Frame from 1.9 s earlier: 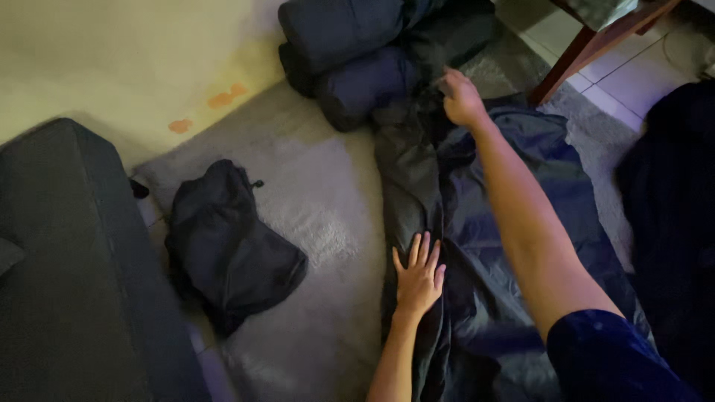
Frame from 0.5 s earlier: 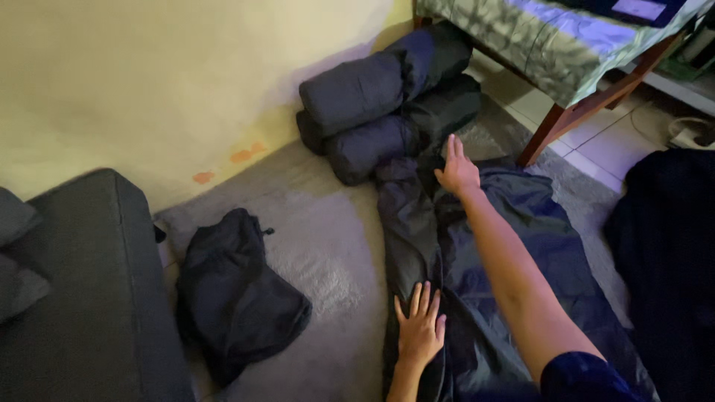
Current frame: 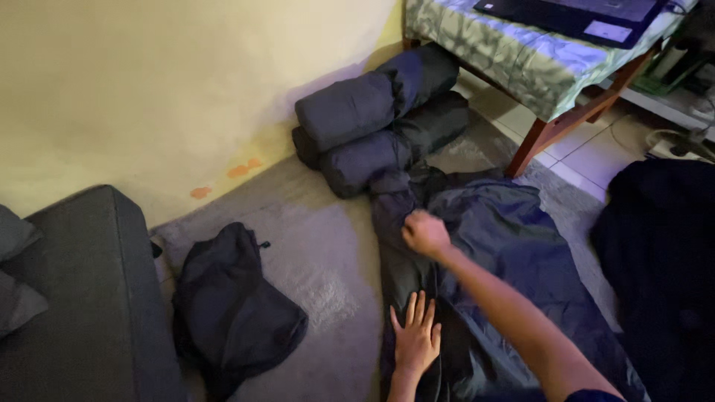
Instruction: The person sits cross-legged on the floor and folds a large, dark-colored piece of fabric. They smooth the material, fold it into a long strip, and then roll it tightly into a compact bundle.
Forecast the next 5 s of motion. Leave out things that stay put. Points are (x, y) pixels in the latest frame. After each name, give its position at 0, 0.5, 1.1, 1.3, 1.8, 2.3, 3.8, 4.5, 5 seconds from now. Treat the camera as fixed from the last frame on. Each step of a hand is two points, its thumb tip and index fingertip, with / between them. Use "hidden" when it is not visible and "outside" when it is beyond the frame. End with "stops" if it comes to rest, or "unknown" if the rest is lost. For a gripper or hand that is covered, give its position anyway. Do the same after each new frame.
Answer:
dark nylon sleeping bag: (492, 301) (490, 302) (492, 312) (499, 324) (498, 325) (497, 331) (493, 327) (491, 317) (489, 317)
left hand: (444, 328)/(436, 301) (442, 329)/(435, 304) outside/(426, 360) outside/(442, 365) (454, 401)/(449, 350) outside outside outside outside
right hand: (399, 231)/(407, 231) (388, 266)/(398, 239) (380, 295)/(387, 259) (383, 315)/(385, 281) outside outside outside/(505, 394) outside/(593, 391) (573, 400)/(597, 400)

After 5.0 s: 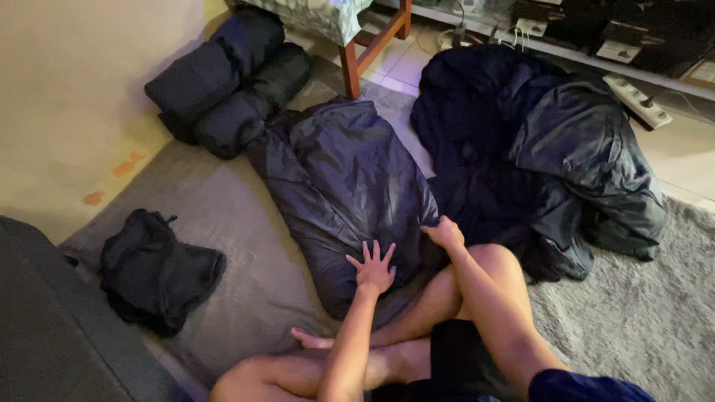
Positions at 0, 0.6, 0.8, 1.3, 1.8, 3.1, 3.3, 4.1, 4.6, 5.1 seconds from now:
dark nylon sleeping bag: (352, 201) (329, 197) (327, 198) (329, 195) (325, 196) (318, 189) (310, 186) (316, 189) stops
left hand: (399, 271)/(398, 247) (341, 235)/(342, 235) (360, 242)/(344, 234) (358, 252)/(352, 243) (364, 232)/(347, 236) (342, 214)/(317, 182) (342, 195)/(324, 201) (327, 207)/(315, 197) (322, 205)/(291, 182) (301, 179)/(296, 179)
right hand: (415, 231)/(434, 227) (353, 269)/(349, 257) (340, 299)/(338, 271) (355, 234)/(356, 226) (332, 191)/(357, 160) (320, 144)/(328, 112) (297, 159)/(284, 129) (273, 174)/(271, 154) (286, 129)/(296, 126) (271, 162)/(278, 157)

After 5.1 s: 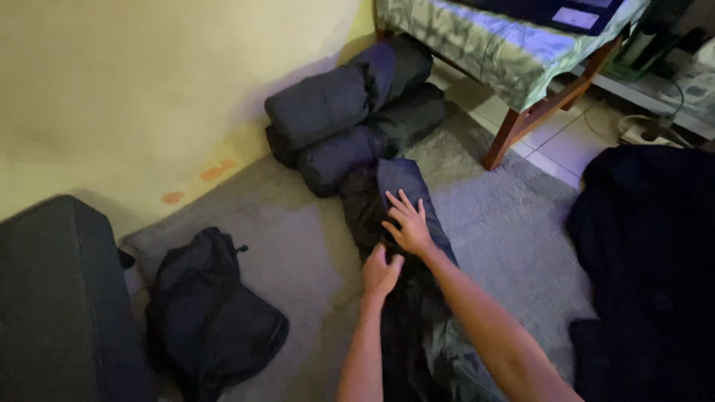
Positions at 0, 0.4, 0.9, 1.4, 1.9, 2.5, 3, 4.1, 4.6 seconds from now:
dark nylon sleeping bag: (416, 279) (409, 272) (408, 270) (413, 281) (414, 292) (422, 308) (422, 315) (428, 337) (427, 327)
left hand: (405, 256)/(394, 251) (374, 200)/(372, 199) (385, 254)/(376, 248) (404, 311)/(410, 276) (420, 301)/(397, 291) (416, 348)/(398, 320) (436, 392)/(404, 359) outside outside
right hand: (375, 225)/(385, 221) (377, 221)/(382, 218) (379, 246)/(368, 228) (364, 264)/(369, 248) (416, 356)/(419, 311) outside/(391, 386) outside outside outside

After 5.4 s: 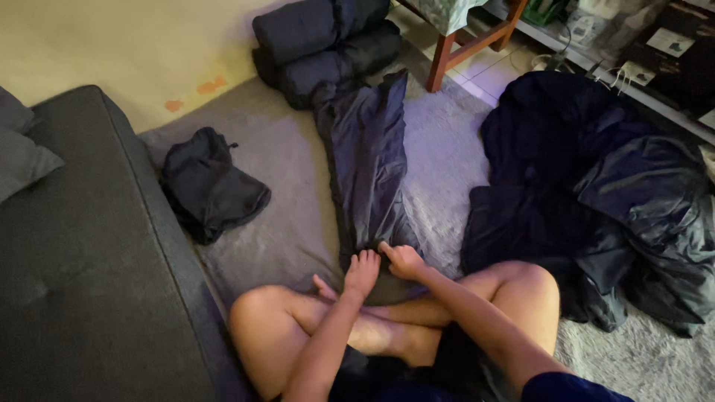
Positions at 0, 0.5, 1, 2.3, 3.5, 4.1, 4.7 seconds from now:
left hand: (380, 259)/(382, 254) (374, 262)/(380, 253) (389, 273)/(383, 255) (372, 278)/(380, 251) (390, 276)/(369, 255) (377, 277)/(368, 248) (373, 276)/(369, 253)
right hand: (382, 269)/(371, 243) (377, 268)/(369, 257) (381, 266)/(377, 259) (374, 266)/(381, 259) (386, 270)/(383, 257) (381, 276)/(379, 252) (389, 280)/(373, 244)

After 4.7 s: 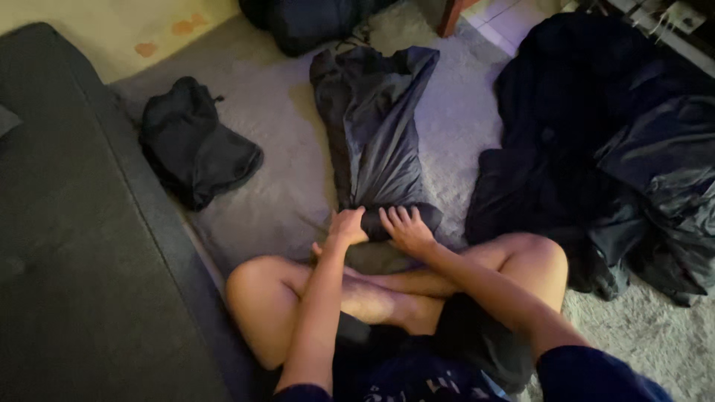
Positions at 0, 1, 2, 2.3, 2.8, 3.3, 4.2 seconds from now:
dark nylon sleeping bag: (377, 145) (383, 151) (379, 152) (379, 154) (380, 163) stops
left hand: (372, 241)/(368, 218) (380, 249)/(372, 209) (375, 248)/(367, 210) (373, 245)/(366, 209) (377, 262)/(360, 217) (376, 204)/(370, 198) (346, 191)/(343, 196)
right hand: (388, 246)/(373, 210) (394, 255)/(374, 216) (389, 243)/(372, 211) (390, 228)/(370, 209) (400, 253)/(373, 215) (399, 257)/(376, 219) (390, 262)/(373, 215)

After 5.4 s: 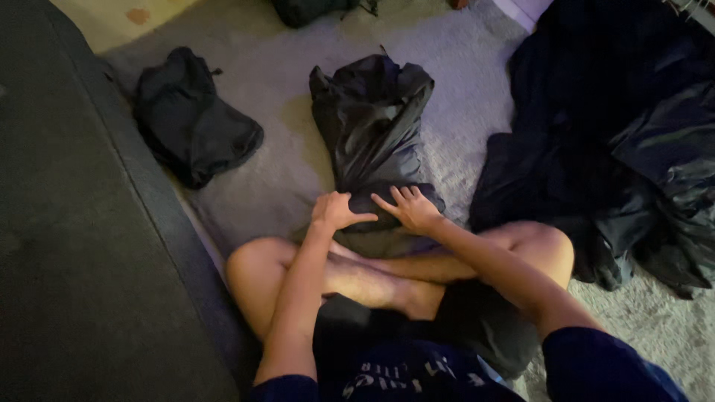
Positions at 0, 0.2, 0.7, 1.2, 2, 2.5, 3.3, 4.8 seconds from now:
dark nylon sleeping bag: (375, 145) (376, 146) (382, 157) (370, 162) (374, 156) (371, 151) (366, 161) (383, 172)
left hand: (382, 224)/(351, 212) (375, 235)/(350, 212) (392, 184)/(377, 161) (336, 169)/(333, 181) (364, 192)/(352, 190) (368, 210)/(337, 198) (366, 230)/(350, 208) (349, 189)/(341, 193)
right hand: (393, 237)/(368, 197) (394, 235)/(362, 197) (390, 247)/(362, 210) (392, 247)/(363, 206) (390, 243)/(366, 204) (382, 223)/(369, 180) (398, 248)/(362, 201) (405, 242)/(381, 205)

